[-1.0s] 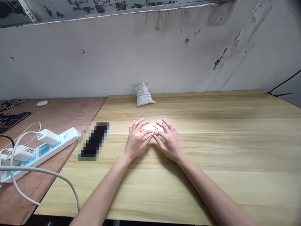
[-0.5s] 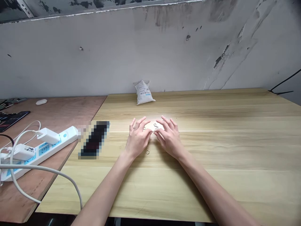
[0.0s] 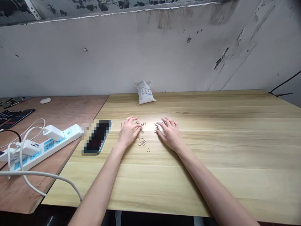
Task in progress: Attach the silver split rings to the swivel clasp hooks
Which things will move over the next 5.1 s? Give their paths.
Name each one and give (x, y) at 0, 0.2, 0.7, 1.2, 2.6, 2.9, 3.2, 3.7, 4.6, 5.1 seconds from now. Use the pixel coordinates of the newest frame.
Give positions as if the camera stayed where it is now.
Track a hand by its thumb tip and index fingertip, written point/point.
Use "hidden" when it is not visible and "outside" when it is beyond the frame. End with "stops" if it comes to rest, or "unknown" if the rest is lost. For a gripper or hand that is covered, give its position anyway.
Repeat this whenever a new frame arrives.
silver swivel clasp hook: hidden hidden hidden hidden hidden hidden hidden (147, 135) (138, 129) (149, 137)
left hand: (140, 127)/(141, 128) (140, 128)/(141, 125) (136, 140)/(139, 137) (143, 140)/(144, 135) (145, 139)/(146, 134) (149, 139)/(149, 134) (149, 139)/(149, 135) (149, 139)/(148, 138) (140, 131)/(139, 130) (151, 137)/(148, 134)
right hand: (158, 130)/(158, 124) (158, 130)/(156, 129) (160, 130)/(161, 132) (158, 135)/(157, 129) stops

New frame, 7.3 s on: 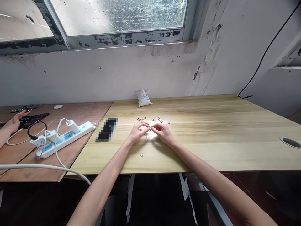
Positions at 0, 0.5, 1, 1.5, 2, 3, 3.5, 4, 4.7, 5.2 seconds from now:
right hand: (151, 128)/(151, 130) (154, 126)/(154, 127) (154, 126)/(153, 127) (154, 127)/(154, 128) (153, 129)/(153, 128) (153, 129)/(151, 129) (153, 130)/(150, 129) (152, 129)/(153, 132) (151, 128)/(151, 129) (153, 127)/(153, 122)

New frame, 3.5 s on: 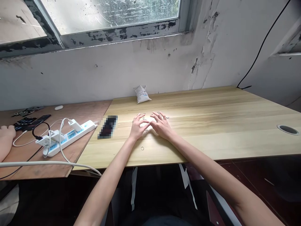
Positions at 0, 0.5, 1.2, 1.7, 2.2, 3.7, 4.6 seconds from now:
silver swivel clasp hook: (150, 124) (149, 123) (149, 122) (145, 121) (144, 119) hidden hidden
silver swivel clasp hook: hidden hidden hidden hidden hidden (167, 129) (162, 125)
left hand: (149, 124)/(149, 123) (149, 125)/(151, 126) (149, 124)/(150, 124) (144, 122)/(145, 123) (137, 121)/(139, 119) (145, 123)/(146, 123) (150, 125)/(149, 120)
right hand: (152, 125)/(150, 125) (151, 125)/(152, 127) (150, 123)/(150, 125) (152, 122)/(152, 117) (161, 115)/(162, 111) (170, 129)/(170, 133) (163, 128)/(163, 129)

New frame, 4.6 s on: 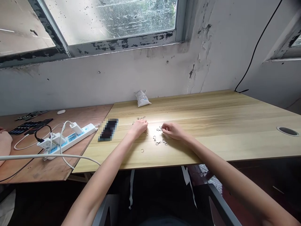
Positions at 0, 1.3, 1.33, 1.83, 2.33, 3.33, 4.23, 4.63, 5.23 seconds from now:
silver swivel clasp hook: (162, 128) (151, 129) (151, 129) (150, 126) (150, 127) (152, 124) stops
left hand: (150, 128)/(150, 123) (151, 129)/(151, 126) (151, 130)/(151, 126) (149, 127)/(148, 124) (150, 127)/(149, 124) (150, 139)/(150, 140) (152, 133)/(150, 133) (149, 126)/(148, 127) (150, 126)/(148, 127)
right hand: (163, 130)/(163, 131) (149, 127)/(149, 126) (149, 127)/(149, 125) (150, 125)/(151, 125) (150, 126)/(152, 127) (152, 123)/(152, 125) (152, 123)/(152, 122) (153, 122)/(153, 125) (153, 123)/(153, 121)

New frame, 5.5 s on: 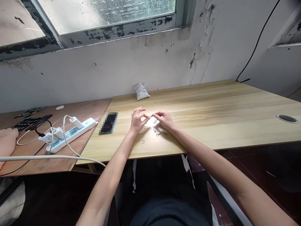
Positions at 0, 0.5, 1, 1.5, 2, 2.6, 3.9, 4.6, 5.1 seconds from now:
silver swivel clasp hook: (152, 116) (152, 115) (151, 118) (152, 115) (151, 114) (151, 114) (151, 115) (136, 116) hidden
left hand: (149, 118)/(148, 119) (150, 118)/(148, 119) (150, 120)/(148, 121) (150, 117)/(149, 117) (149, 116)/(149, 116) (148, 114)/(148, 115) (149, 117)/(148, 118) (138, 117)/(137, 118) (147, 124)/(148, 123)
right hand: (153, 115)/(152, 113) (153, 115)/(152, 116) (152, 119)/(153, 120) (152, 115)/(152, 117) (153, 114)/(153, 115) (153, 114)/(153, 116) (152, 115)/(153, 117) (155, 119)/(153, 118) (156, 122)/(158, 126)

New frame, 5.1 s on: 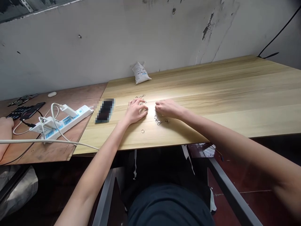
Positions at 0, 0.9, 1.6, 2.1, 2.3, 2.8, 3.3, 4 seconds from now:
silver swivel clasp hook: (156, 107) (152, 105) (152, 101) (154, 96) (154, 96) stops
silver split ring: hidden (147, 111) (148, 112) (153, 111) (154, 111) (152, 106) (150, 101) (151, 101)
left hand: (147, 112)/(147, 111) (146, 109)/(146, 111) (147, 112)/(150, 112) (153, 113)/(153, 112) (154, 111)/(152, 112) (152, 104)/(152, 107) (150, 101)/(151, 100) (151, 100)/(151, 101)
right hand: (156, 110)/(158, 114) (153, 108)/(152, 109) (154, 106)/(152, 108) (156, 100)/(156, 103) (156, 101)/(156, 103) (156, 101)/(156, 104) (156, 100)/(153, 100) (155, 101)/(154, 103)

